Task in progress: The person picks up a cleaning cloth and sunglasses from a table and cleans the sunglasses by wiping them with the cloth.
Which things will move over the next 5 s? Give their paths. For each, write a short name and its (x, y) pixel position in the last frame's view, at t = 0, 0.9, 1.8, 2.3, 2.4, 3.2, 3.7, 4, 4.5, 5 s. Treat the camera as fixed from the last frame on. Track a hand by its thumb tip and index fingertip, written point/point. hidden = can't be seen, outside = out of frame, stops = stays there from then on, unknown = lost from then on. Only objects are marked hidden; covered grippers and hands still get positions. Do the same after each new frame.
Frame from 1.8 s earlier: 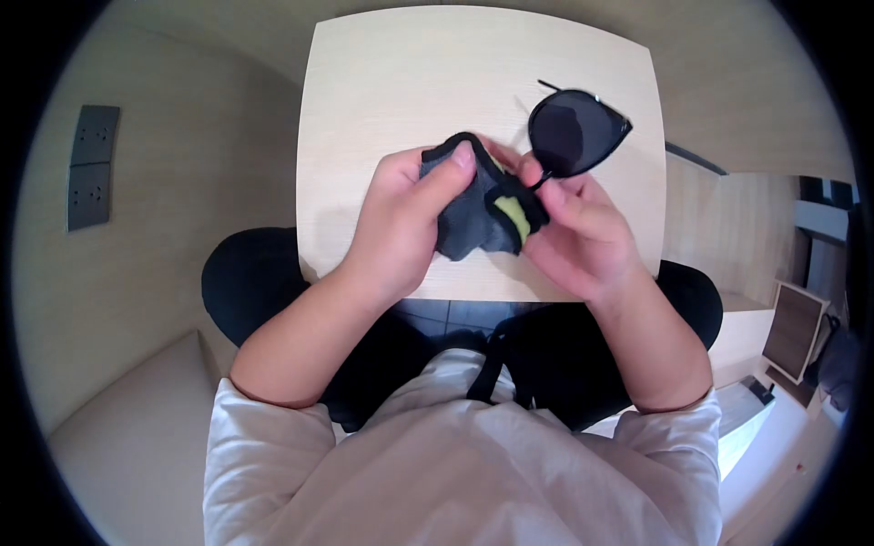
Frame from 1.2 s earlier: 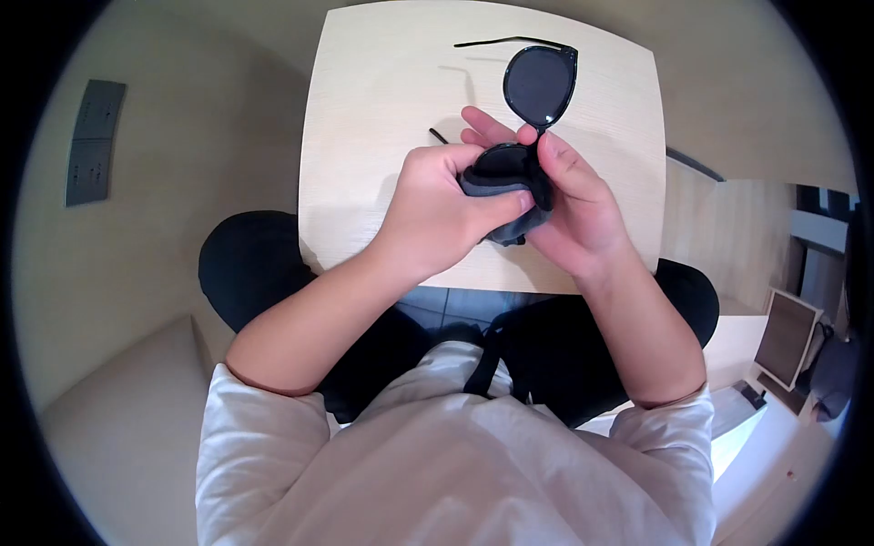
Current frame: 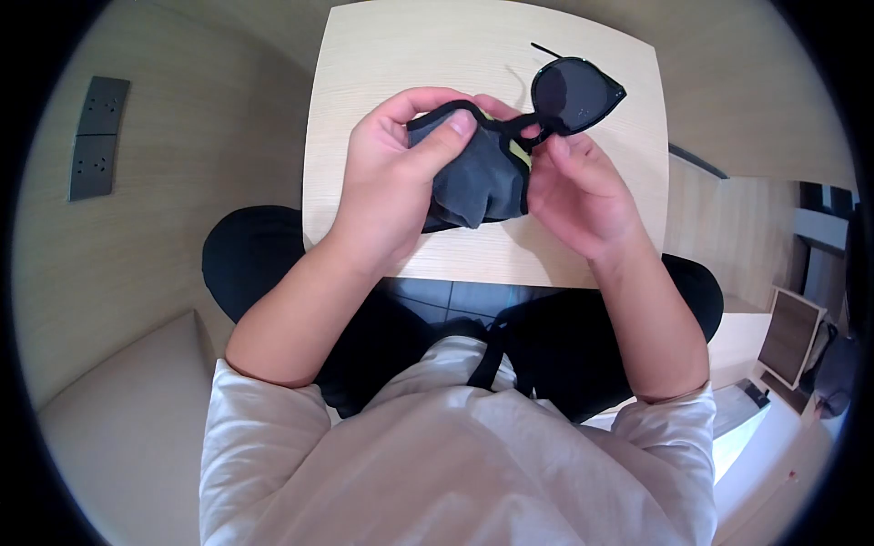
black sunglasses: (553, 109) (483, 110) (577, 164) (531, 240) (527, 239) (501, 249) (470, 232) (495, 242) (470, 111) (482, 212)
green and gray cleaning cloth: (471, 167) (455, 174) (507, 131) (515, 158) (503, 167) (487, 160) (456, 161) (469, 152) (468, 156) (473, 168)
left hand: (467, 115)/(470, 99) (443, 115)/(447, 114) (364, 73)/(370, 57) (529, 189)/(529, 176) (529, 186)/(528, 168) (505, 180)/(502, 145) (443, 104)/(467, 153) (498, 154)/(488, 151) (473, 128)/(469, 161) (478, 124)/(489, 151)
right hand: (558, 134)/(521, 122) (506, 150)/(495, 157) (595, 95)/(557, 116) (549, 178)/(523, 188) (535, 180)/(510, 193) (513, 217)/(483, 210) (470, 241)/(448, 231) (492, 217)/(474, 231) (477, 223)/(481, 218) (503, 210)/(504, 207)

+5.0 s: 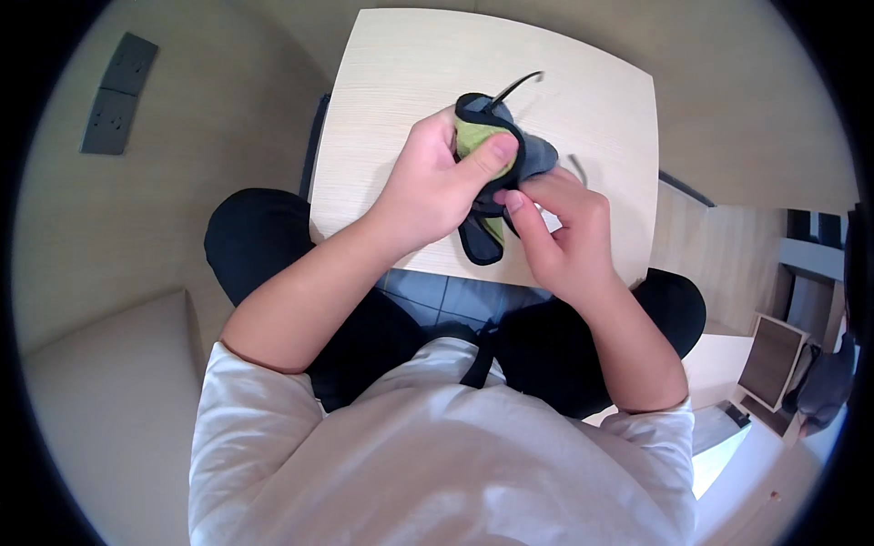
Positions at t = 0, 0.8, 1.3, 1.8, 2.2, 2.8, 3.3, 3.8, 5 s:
black sunglasses: (494, 205) (519, 210) (507, 220) (514, 186) (503, 235) (507, 202) (497, 208) (531, 199) (516, 180)
green and gray cleaning cloth: (494, 161) (500, 150) (491, 149) (470, 158) (494, 154) (483, 163) (480, 162) (494, 157) (481, 170)
left hand: (503, 123)/(508, 149) (529, 165)/(516, 128) (522, 161)/(512, 137) (481, 118)/(500, 134) (521, 154)/(513, 141) (499, 134)/(497, 153) (481, 112)/(493, 148) (521, 167)/(520, 141) (485, 121)/(505, 139)
right hand: (513, 204)/(514, 202) (525, 248)/(503, 198) (512, 211)/(492, 213) (529, 189)/(493, 208) (509, 203)/(487, 219) (506, 211)/(486, 224) (495, 226)/(482, 232) (533, 183)/(510, 206) (520, 189)/(508, 207)

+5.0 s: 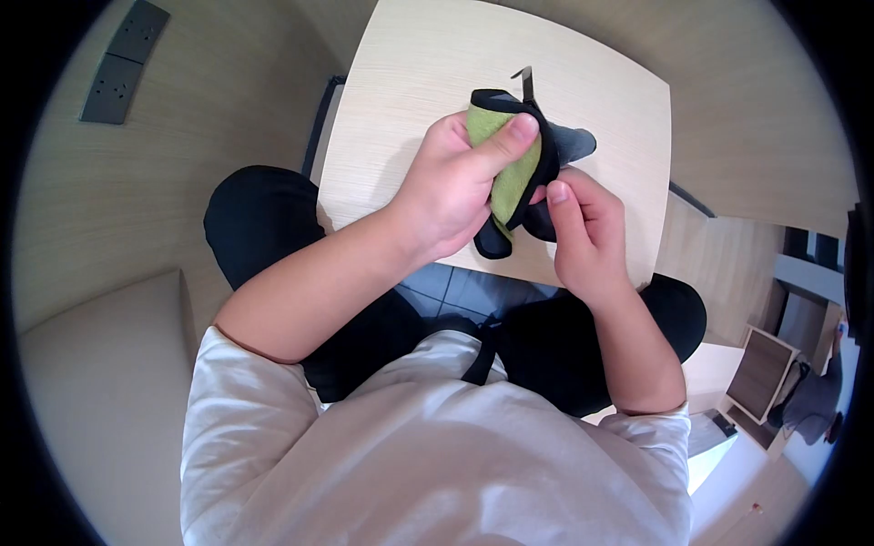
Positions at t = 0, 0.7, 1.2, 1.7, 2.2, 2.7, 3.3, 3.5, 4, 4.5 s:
black sunglasses: (544, 177) (546, 167) (565, 162) (567, 160) (552, 193) (531, 190) (546, 197) (539, 202) (567, 161) (537, 216)
green and gray cleaning cloth: (515, 164) (501, 163) (496, 165) (507, 178) (514, 173) (490, 173) (512, 167) (508, 173) stops
left hand: (525, 115)/(541, 136) (528, 115)/(531, 122) (523, 124)/(528, 125) (538, 153)/(544, 142) (545, 179)/(544, 165) (506, 133)/(514, 141) (539, 172)/(546, 154) (535, 154)/(537, 149) (525, 137)/(532, 135) (526, 136)/(534, 139)
right hand: (548, 186)/(533, 204) (552, 179)/(533, 194) (581, 172)/(552, 192) (587, 161)/(552, 183) (557, 187)/(545, 209) (542, 199)/(529, 219) (557, 181)/(541, 205) (544, 189)/(533, 206) (581, 171)/(557, 196) (544, 196)/(536, 208)

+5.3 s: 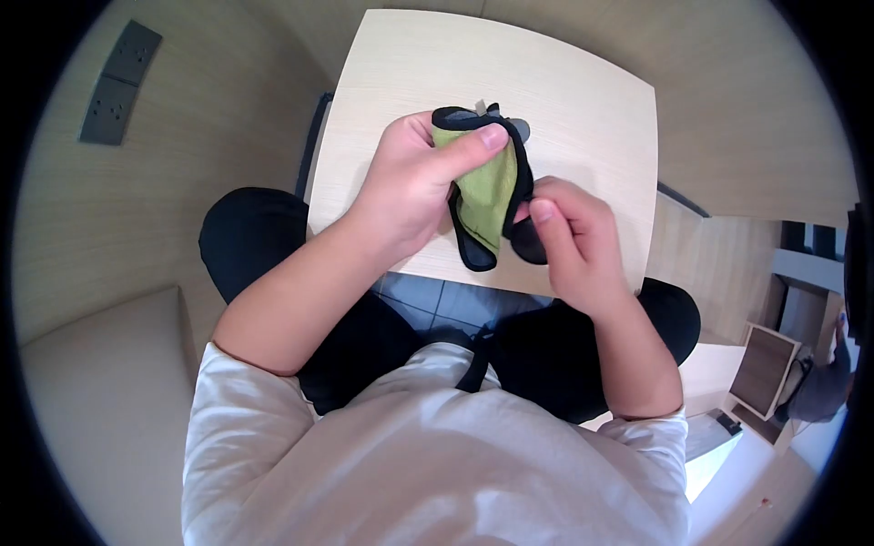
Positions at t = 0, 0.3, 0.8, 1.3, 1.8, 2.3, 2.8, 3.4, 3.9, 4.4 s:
black sunglasses: (526, 225) (513, 226) (521, 197) (487, 137) (496, 135) (486, 134) (525, 191) (529, 150) (519, 182) (474, 122)
green and gray cleaning cloth: (483, 180) (484, 179) (483, 176) (505, 187) (501, 187) (500, 191) (443, 140) (486, 171) (442, 144) (490, 175)
left hand: (507, 145)/(513, 144) (510, 132)/(509, 135) (495, 119)/(501, 131) (533, 188)/(532, 176) (520, 156)/(530, 163) (528, 165)/(517, 165) (432, 73)/(444, 78) (510, 128)/(512, 140) (426, 70)/(447, 80) (518, 155)/(518, 156)
right hand: (535, 200)/(527, 211) (530, 194)/(524, 199) (532, 195)/(532, 194) (554, 190)/(543, 170) (532, 197)/(551, 178) (523, 209)/(545, 188) (552, 201)/(567, 193) (539, 190)/(555, 181) (554, 187)/(567, 179) (539, 196)/(549, 185)

